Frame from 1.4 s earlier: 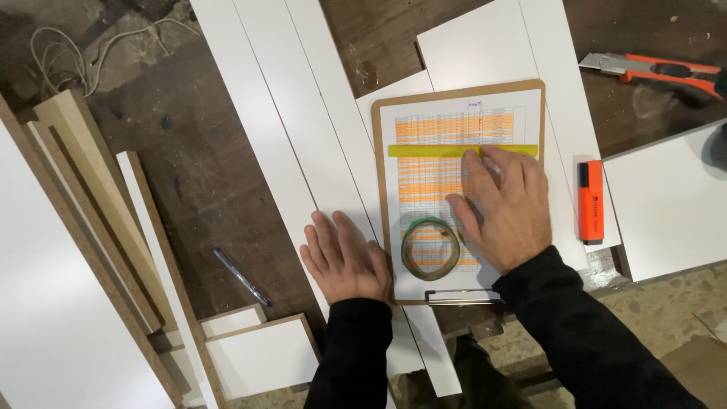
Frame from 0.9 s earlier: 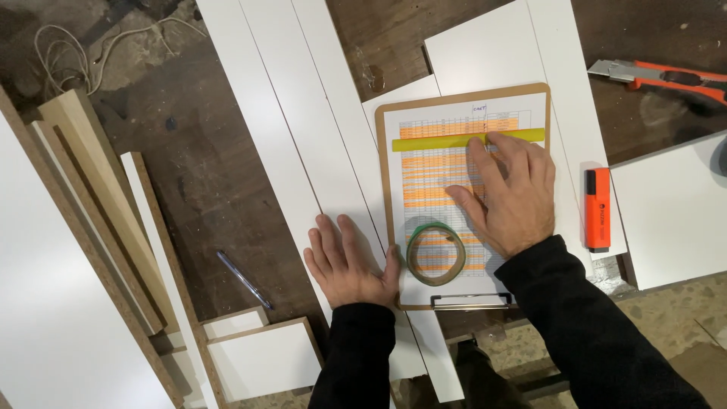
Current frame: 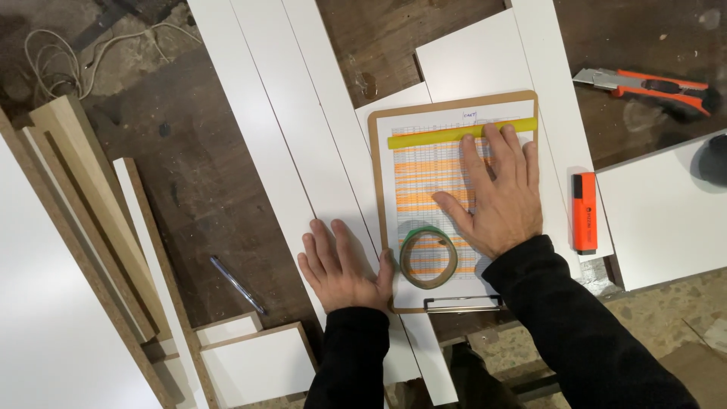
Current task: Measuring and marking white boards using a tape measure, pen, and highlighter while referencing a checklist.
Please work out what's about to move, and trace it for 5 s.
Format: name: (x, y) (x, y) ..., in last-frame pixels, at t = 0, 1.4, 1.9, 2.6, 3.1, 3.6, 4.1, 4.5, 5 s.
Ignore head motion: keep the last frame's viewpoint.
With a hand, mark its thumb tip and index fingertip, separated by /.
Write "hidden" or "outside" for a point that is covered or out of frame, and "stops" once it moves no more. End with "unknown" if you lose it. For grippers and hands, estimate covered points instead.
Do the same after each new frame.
yellow plastic strip: (462, 133) (463, 132) (463, 131) (462, 133) (462, 138) (461, 142) (457, 144) stops

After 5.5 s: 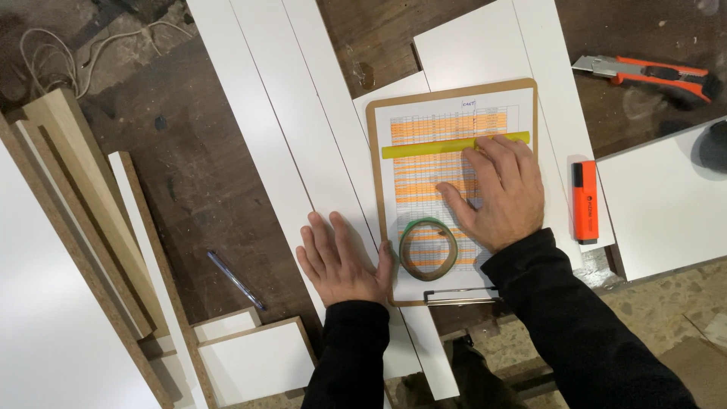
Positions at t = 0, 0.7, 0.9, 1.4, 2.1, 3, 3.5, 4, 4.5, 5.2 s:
yellow plastic strip: (456, 145) (454, 146) (456, 147) (456, 151) (455, 154) (455, 158) (455, 160) (454, 164) stops
right hand: (443, 185)/(470, 153) (444, 183)/(470, 152) (446, 183)/(472, 153) (446, 183)/(472, 157) (447, 183)/(471, 161) (448, 181)/(470, 166) (453, 178)/(471, 169) (463, 176)/(470, 162) (466, 174)/(468, 162) (469, 172)/(476, 166)

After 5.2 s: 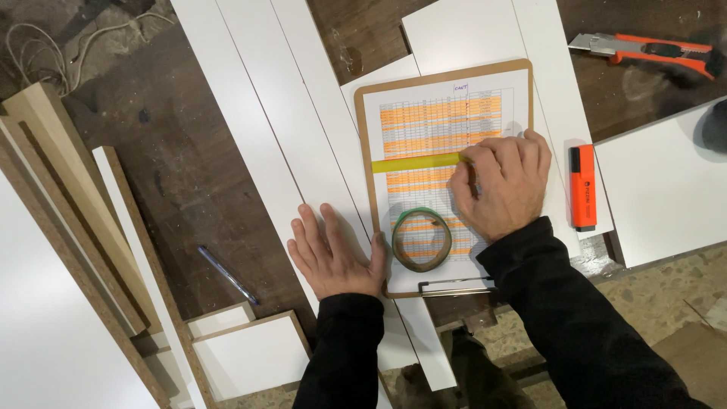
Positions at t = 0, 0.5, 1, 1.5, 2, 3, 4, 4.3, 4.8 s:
yellow plastic strip: (448, 159) (448, 161) (447, 162) (446, 166) (445, 167) (447, 170) stops
right hand: (465, 164)/(472, 158) (469, 164)/(472, 159) (470, 164)/(472, 157) (469, 168)/(470, 165) (476, 169)/(477, 161) (493, 175)/(489, 168) stops

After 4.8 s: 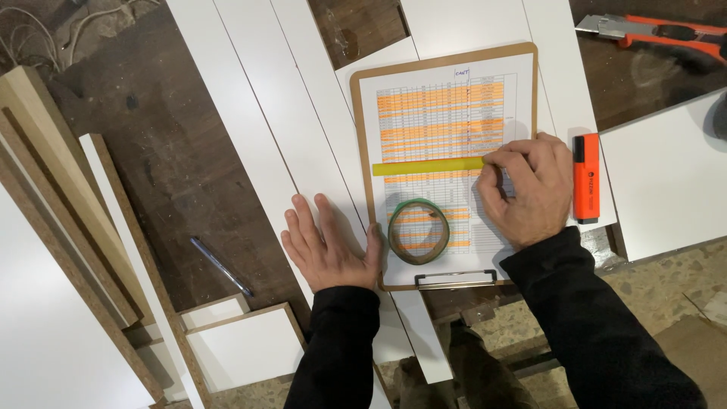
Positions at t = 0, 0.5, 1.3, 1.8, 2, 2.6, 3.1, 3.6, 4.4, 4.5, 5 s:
yellow plastic strip: (452, 165) (452, 164) (453, 171) (452, 175) (452, 176) (452, 176) (453, 181) (452, 186) stops
right hand: (493, 167)/(496, 161) (489, 168)/(491, 162) (489, 173)/(488, 170) (489, 176)/(488, 173) (488, 178)/(487, 175) (488, 178)/(487, 176) (489, 182)/(488, 180) (487, 185)/(488, 186) (487, 187)/(489, 189) stops

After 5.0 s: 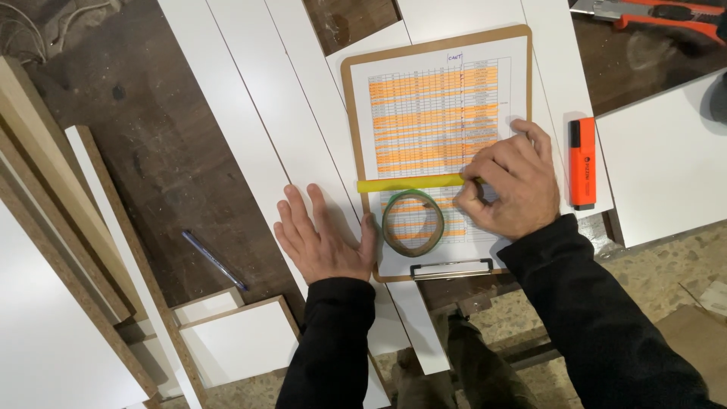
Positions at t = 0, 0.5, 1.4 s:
right hand: (472, 180)/(473, 179) (475, 175)/(475, 175) (479, 182)/(486, 167)

